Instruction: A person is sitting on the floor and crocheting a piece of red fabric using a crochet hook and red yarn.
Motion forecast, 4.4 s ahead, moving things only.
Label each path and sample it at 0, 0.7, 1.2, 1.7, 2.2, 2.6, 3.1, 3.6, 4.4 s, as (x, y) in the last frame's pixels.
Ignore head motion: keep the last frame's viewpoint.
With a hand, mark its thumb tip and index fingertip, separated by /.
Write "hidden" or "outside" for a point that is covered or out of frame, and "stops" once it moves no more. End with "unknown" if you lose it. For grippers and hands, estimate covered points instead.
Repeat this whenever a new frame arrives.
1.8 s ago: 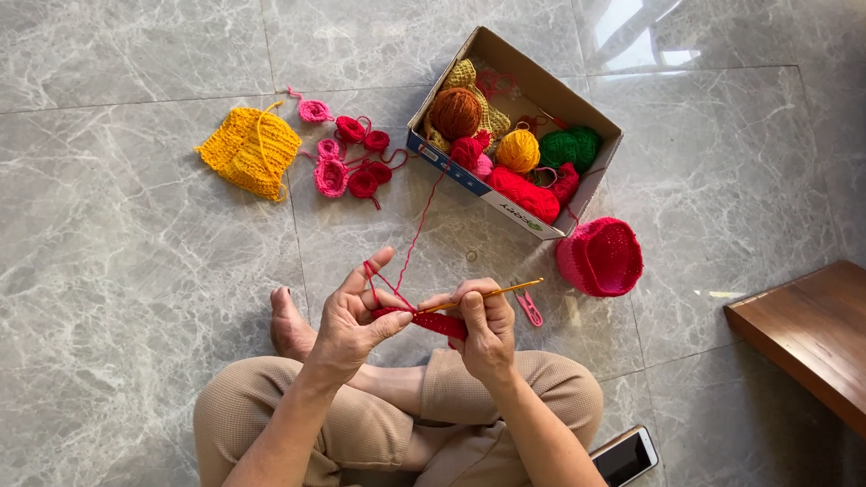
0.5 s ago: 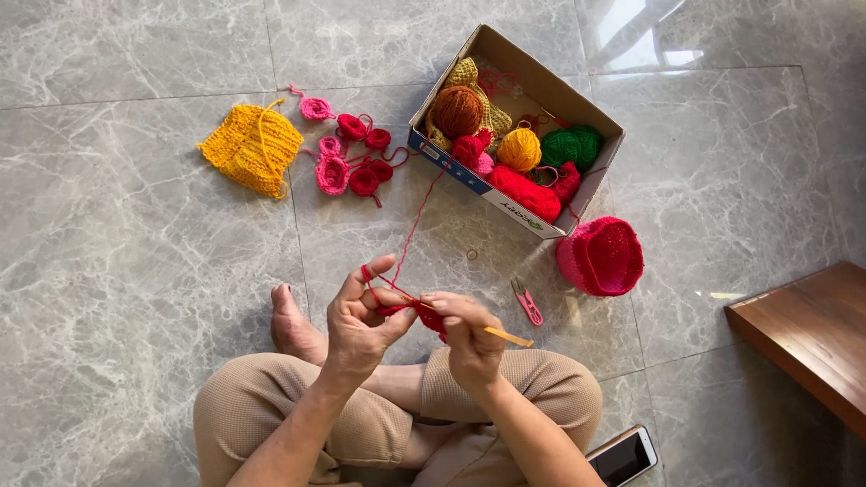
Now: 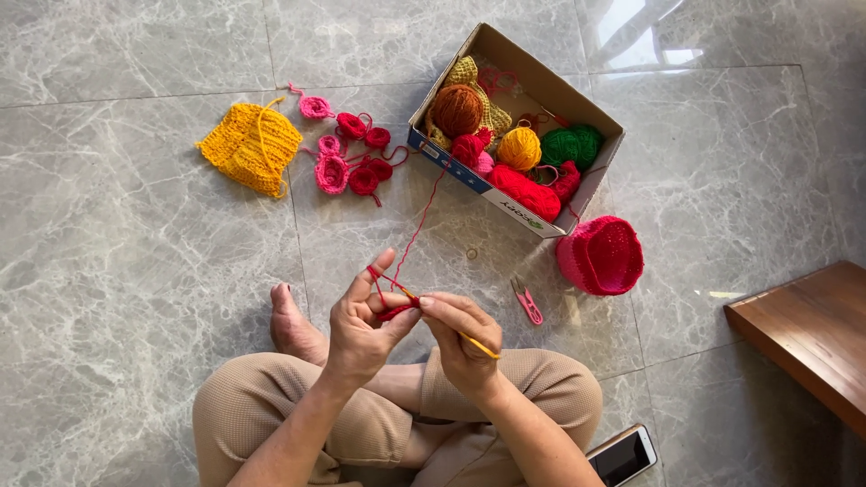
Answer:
gold crochet hook: (451, 325) (482, 318) (434, 334) (474, 338) (474, 355) (467, 361) (464, 354) (474, 360) (456, 320)
red crocheted strip: (402, 310) (429, 334) (402, 313) (421, 346) (427, 350) (419, 352) (427, 345) (422, 353) (428, 337)
left hand: (415, 314)/(385, 256) (401, 322)/(392, 267) (409, 319)/(390, 260) (388, 332)/(400, 274) (408, 340)/(404, 268) (391, 337)/(402, 268) (404, 336)/(405, 269) (386, 336)/(398, 281) (429, 337)/(410, 270)
right hand: (423, 314)/(419, 306) (474, 312)/(459, 314) (417, 322)/(407, 318) (452, 334)/(453, 330) (442, 345)/(446, 338) (442, 354)/(442, 350) (441, 346)/(441, 341) (451, 348)/(451, 345) (446, 314)/(432, 315)

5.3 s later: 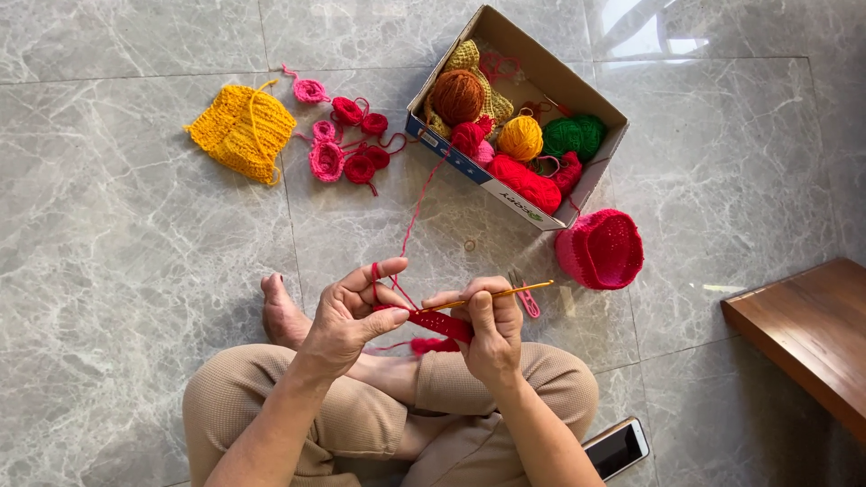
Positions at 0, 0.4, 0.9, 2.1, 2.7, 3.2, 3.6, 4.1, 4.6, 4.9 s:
gold crochet hook: (484, 296) (479, 313) (454, 324) (464, 330) (451, 331) (443, 327) (436, 328) (478, 334) (474, 324) (476, 317)
red crocheted strip: (438, 323) (433, 322) (422, 306) (426, 321) (417, 323) (416, 314) (399, 312) (425, 331) (430, 329) (435, 314)
left hand: (405, 319)/(399, 263) (402, 318)/(393, 265) (407, 312)/(401, 262) (407, 322)/(390, 247) (415, 329)/(394, 262) (411, 313)/(388, 244) (413, 322)/(377, 241) (404, 325)/(389, 243) (409, 323)/(395, 252) (413, 326)/(402, 256)
right hand: (487, 291)/(468, 296) (463, 311)/(451, 314) (437, 317)/(428, 305) (450, 330)/(434, 311) (427, 327)/(418, 314) (420, 319)/(416, 305) (420, 319)/(411, 309) (466, 332)/(448, 320) (461, 320)/(444, 317) (456, 312)/(443, 302)

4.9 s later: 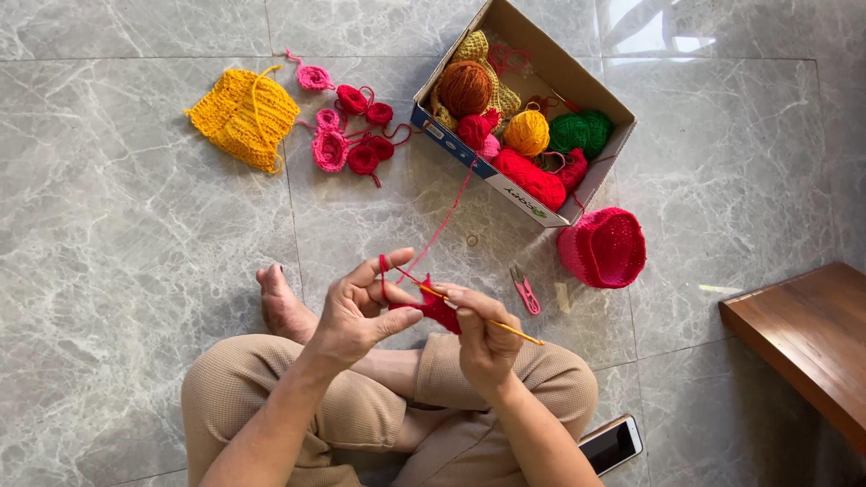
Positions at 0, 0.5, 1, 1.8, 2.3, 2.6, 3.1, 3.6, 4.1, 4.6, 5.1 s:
gold crochet hook: (480, 314) (482, 299) (488, 311) (481, 322) (474, 306) (458, 301) (481, 290) (482, 298) (458, 314) (484, 301) (464, 308)
left hand: (416, 321)/(405, 250) (412, 316)/(405, 254) (407, 312)/(400, 253) (406, 299)/(396, 252) (409, 310)/(395, 243) (422, 320)/(396, 238) (406, 315)/(395, 242) (405, 314)/(392, 242) (409, 308)/(388, 237) (406, 304)/(377, 235) (410, 309)/(395, 238)
right hand: (460, 308)/(447, 298) (483, 298)/(460, 300) (479, 308)/(461, 310) (466, 318)/(447, 314) (464, 305)/(445, 302) (466, 297)/(442, 294) (494, 284)/(473, 289) (488, 296)/(468, 298) (442, 310)/(431, 301) (486, 298)/(462, 300) (449, 306)/(438, 297)

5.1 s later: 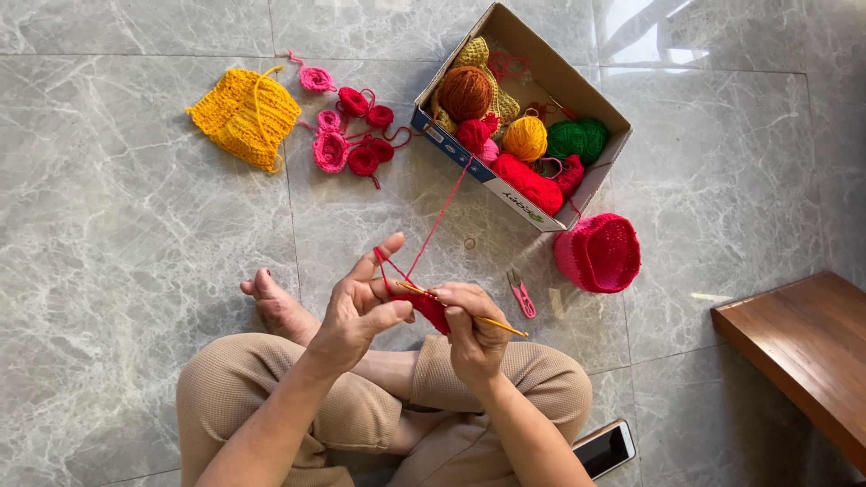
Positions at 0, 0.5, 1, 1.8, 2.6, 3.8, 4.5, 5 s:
gold crochet hook: (464, 310) (428, 321) (488, 322) (451, 322) (478, 336) (473, 304) (481, 304) (482, 301)
red crocheted strip: (426, 307) (401, 305) (431, 326) (415, 312) (418, 330) (437, 317) stops
left hand: (409, 310)/(395, 239) (408, 315)/(382, 237) (402, 311)/(391, 241) (418, 316)/(396, 242) (401, 315)/(393, 241) (406, 310)/(401, 254) (402, 310)/(399, 256) (403, 312)/(402, 262)
right hand: (449, 308)/(438, 298) (418, 321)/(405, 309) (482, 316)/(463, 314) (430, 316)/(421, 302) (472, 335)/(451, 318) (468, 301)/(451, 295) (468, 298)/(453, 303) (470, 295)/(453, 303)

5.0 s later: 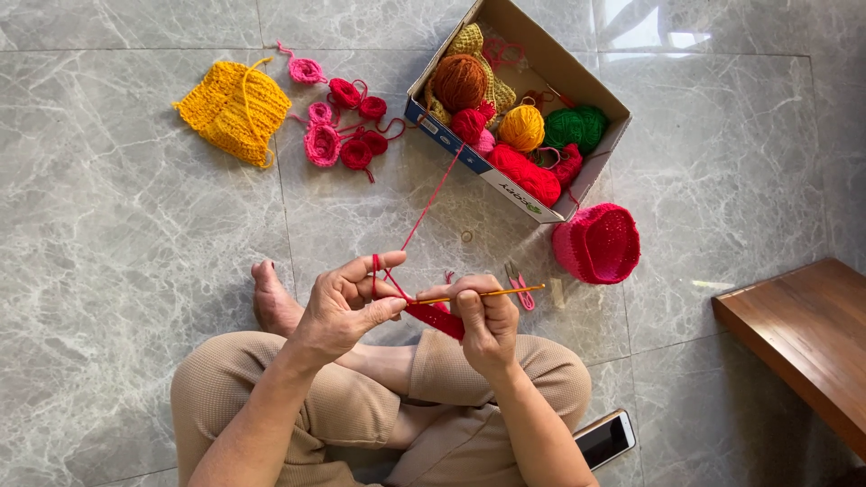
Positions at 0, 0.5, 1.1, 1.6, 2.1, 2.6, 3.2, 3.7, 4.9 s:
gold crochet hook: (478, 295) (437, 316) (478, 303) (464, 309) (429, 308) (488, 305) (458, 312) (476, 320) (471, 301)
red crocheted strip: (434, 317) (414, 287) (435, 309) (427, 304) (404, 286) (436, 322) (426, 313) (424, 308) (432, 318)
left hand: (399, 306)/(398, 256) (409, 303)/(393, 242) (406, 305)/(399, 254) (420, 309)/(409, 247) (407, 296)/(385, 237) (406, 310)/(400, 287) (411, 309)/(367, 228) (398, 303)/(356, 222) (408, 303)/(387, 234)
right hand: (466, 289)/(449, 297) (417, 310)/(412, 297) (473, 302)/(448, 299) (447, 305)/(434, 295) (417, 308)/(407, 296) (493, 302)/(470, 306) (442, 310)/(425, 299) (462, 315)/(440, 299) (459, 294)/(443, 292)

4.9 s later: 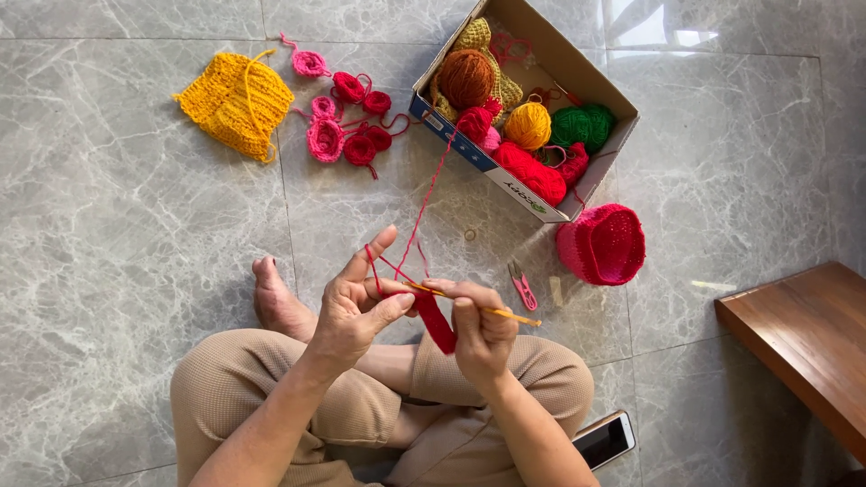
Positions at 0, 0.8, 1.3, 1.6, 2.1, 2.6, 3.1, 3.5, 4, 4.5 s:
gold crochet hook: (472, 303) (480, 287) (488, 286) (484, 296) (455, 322) (500, 352) (472, 458) outside outside outside
red crocheted strip: (433, 319) (444, 317) (448, 317) (443, 318) (424, 304) (456, 377) (428, 442) (437, 483) outside outside
left hand: (408, 304)/(388, 234) (404, 304)/(381, 229) (414, 322)/(398, 243) (408, 312)/(388, 238) (409, 308)/(392, 236) (415, 362)/(405, 275) (419, 459)/(386, 361) outside/(408, 382) outside/(388, 411) outside/(396, 436)
right hand: (460, 296)/(445, 293) (495, 280)/(470, 284) (496, 279)/(475, 288) (476, 293)/(458, 300) (440, 322)/(428, 307) (512, 353)/(495, 349) (456, 452)/(450, 442) outside/(460, 479) outside outside

